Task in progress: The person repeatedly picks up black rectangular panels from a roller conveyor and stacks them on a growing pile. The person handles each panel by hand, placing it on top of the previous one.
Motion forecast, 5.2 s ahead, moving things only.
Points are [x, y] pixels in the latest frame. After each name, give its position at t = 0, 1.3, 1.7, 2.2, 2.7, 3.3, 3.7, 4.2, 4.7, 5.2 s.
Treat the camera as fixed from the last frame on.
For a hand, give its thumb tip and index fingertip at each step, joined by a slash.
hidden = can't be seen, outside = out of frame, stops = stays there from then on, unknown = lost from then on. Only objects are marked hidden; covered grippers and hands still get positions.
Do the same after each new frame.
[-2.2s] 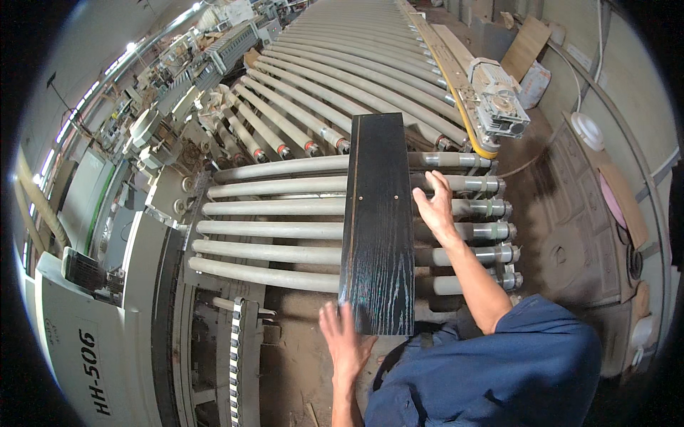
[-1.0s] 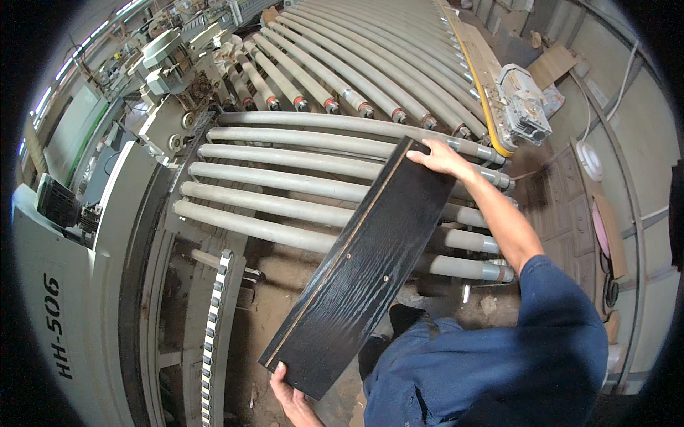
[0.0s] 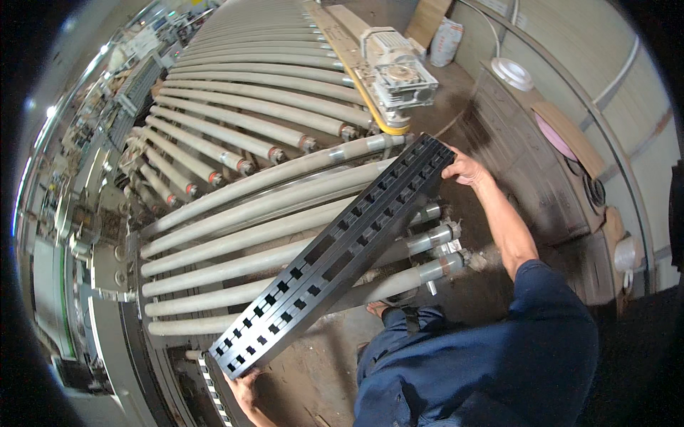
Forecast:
stack of black grooved panels: [337, 256] [336, 273] [326, 305] outside outside hidden outside hidden hidden hidden
left hand: [256, 372]/[223, 354] [277, 371]/[240, 347] [302, 419]/[262, 414] outside outside/[552, 421] [566, 419]/[553, 407] [566, 423]/[552, 410] outside outside outside
right hand: [442, 173]/[427, 147] [471, 130]/[447, 136] [370, 119]/[363, 124] [152, 351]/[166, 358] unknown

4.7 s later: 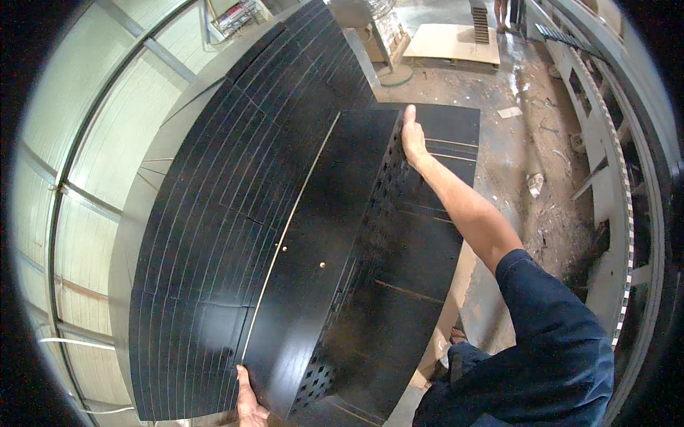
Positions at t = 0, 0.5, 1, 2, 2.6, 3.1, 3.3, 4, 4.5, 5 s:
stack of black grooved panels: [310, 254] [310, 254] [306, 255] [309, 307] [312, 292] [325, 293] [309, 276] [305, 258] stops
left hand: [240, 368]/[257, 368] [251, 376]/[264, 372] [248, 371]/[259, 364] [272, 387]/[286, 367] [309, 382]/[306, 367] [308, 391]/[310, 378] [306, 392]/[304, 381] [297, 392]/[297, 378] [302, 387]/[303, 380] [303, 382]/[305, 376]
right hand: [412, 107]/[403, 126] [409, 110]/[400, 129] [407, 133]/[406, 130] [398, 235]/[398, 217] [425, 181]/[421, 187] [426, 119]/[423, 130] [423, 112]/[421, 128] [415, 120]/[414, 140] [411, 126]/[410, 145] [411, 124]/[416, 140]

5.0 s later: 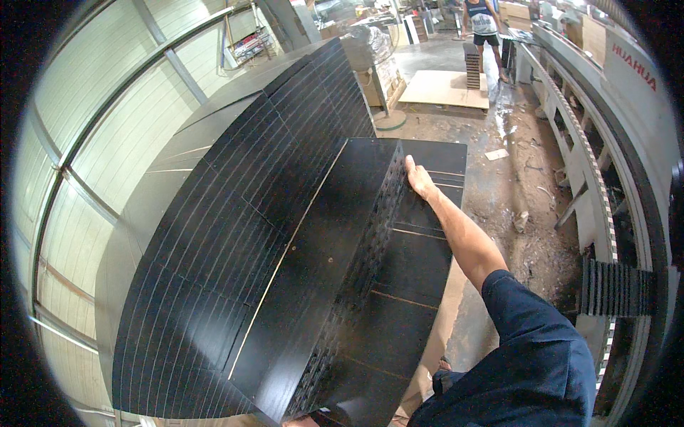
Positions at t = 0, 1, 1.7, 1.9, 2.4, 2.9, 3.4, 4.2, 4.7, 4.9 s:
stack of black grooved panels: [307, 262] [308, 262] [303, 280] stops
left hand: [294, 397]/[296, 392] [297, 402]/[301, 397] outside/[302, 421] outside outside unknown
right hand: [407, 156]/[410, 173] [394, 189]/[399, 185] unknown

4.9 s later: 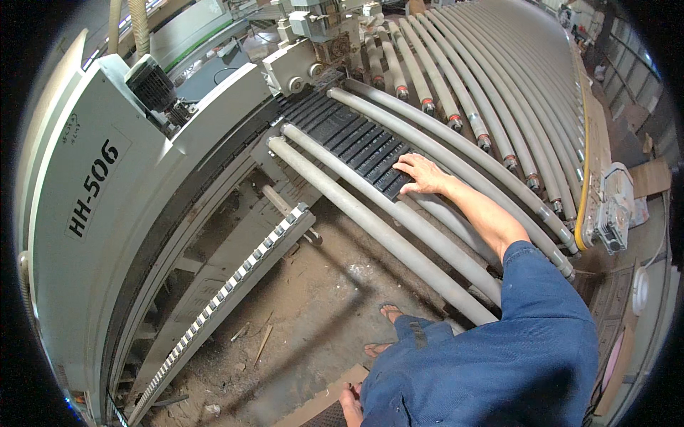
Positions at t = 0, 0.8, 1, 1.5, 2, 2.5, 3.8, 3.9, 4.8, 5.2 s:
black grooved panel: [351, 141] [461, 203] [463, 212] [476, 205] [484, 212] [478, 214] hidden hidden [488, 192] [488, 192]
left hand: [344, 380]/[353, 382] [328, 361]/[333, 363] [320, 357]/[325, 360] [325, 386]/[331, 387] [337, 359]/[343, 363] [330, 357]/[336, 360] [365, 396]/[373, 394] [366, 394]/[374, 392] [364, 392]/[369, 389] [356, 393]/[362, 391]
right hand: [402, 193]/[396, 165] [404, 288]/[428, 268] [394, 285]/[416, 266] [431, 278]/[451, 263] [437, 295]/[457, 277] [440, 275]/[446, 257] [326, 343]/[315, 338] [325, 343]/[314, 335] [272, 359]/[261, 349] [252, 381]/[241, 372]

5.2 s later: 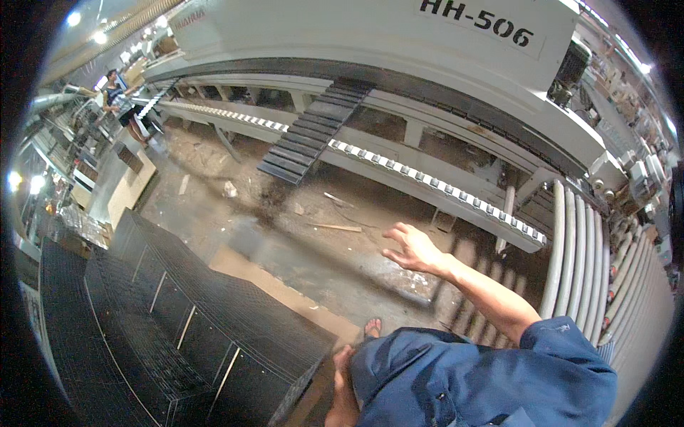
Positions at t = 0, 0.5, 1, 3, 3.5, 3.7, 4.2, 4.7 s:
black grooved panel: [315, 128] [315, 128] [419, 140] [588, 243] [602, 256] [601, 257] [597, 274] [599, 313]
left hand: [348, 343]/[352, 348] [344, 346]/[349, 352] [340, 335]/[344, 342] [390, 321]/[387, 330] [400, 324]/[395, 331] [392, 326]/[386, 333] [442, 311]/[441, 316] [499, 320]/[502, 314]
right hand: [385, 253]/[387, 235] [351, 223]/[354, 206] [358, 219]/[369, 199] [517, 291]/[536, 270] [546, 304]/[564, 287] [553, 307]/[570, 290] [533, 316]/[551, 307] [494, 344]/[518, 334]

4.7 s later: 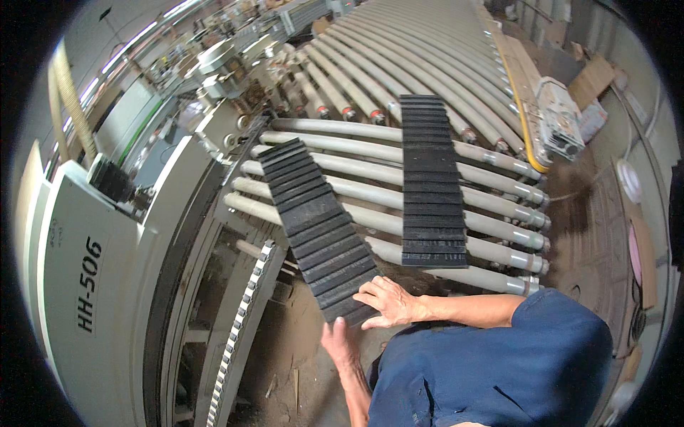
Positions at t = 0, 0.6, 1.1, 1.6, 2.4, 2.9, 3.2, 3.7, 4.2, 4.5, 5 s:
black grooved panel: [318, 230] [368, 217] [424, 186] [441, 175] [437, 173] [430, 174] [419, 180] stops
black grooved panel: hidden hidden hidden hidden hidden [207, 363] [207, 363] [207, 363] [219, 326] [225, 295] [247, 226]
left hand: [342, 319]/[338, 310] [400, 322]/[370, 293] [383, 262]/[386, 264] [404, 239]/[400, 238] [407, 269]/[406, 238] [404, 279]/[393, 251] [376, 331]/[365, 325] [371, 390]/[378, 384] [377, 401]/[382, 390] [383, 388]/[395, 385] [375, 380]/[383, 380]
right hand: [367, 325]/[359, 295] [381, 244]/[378, 242] [434, 216]/[430, 213] [454, 202]/[460, 197] [451, 272]/[470, 234] [454, 263]/[474, 228] [410, 247]/[413, 216] [321, 319]/[296, 305] [304, 309]/[281, 297] [314, 283]/[294, 268] [331, 252]/[312, 231]

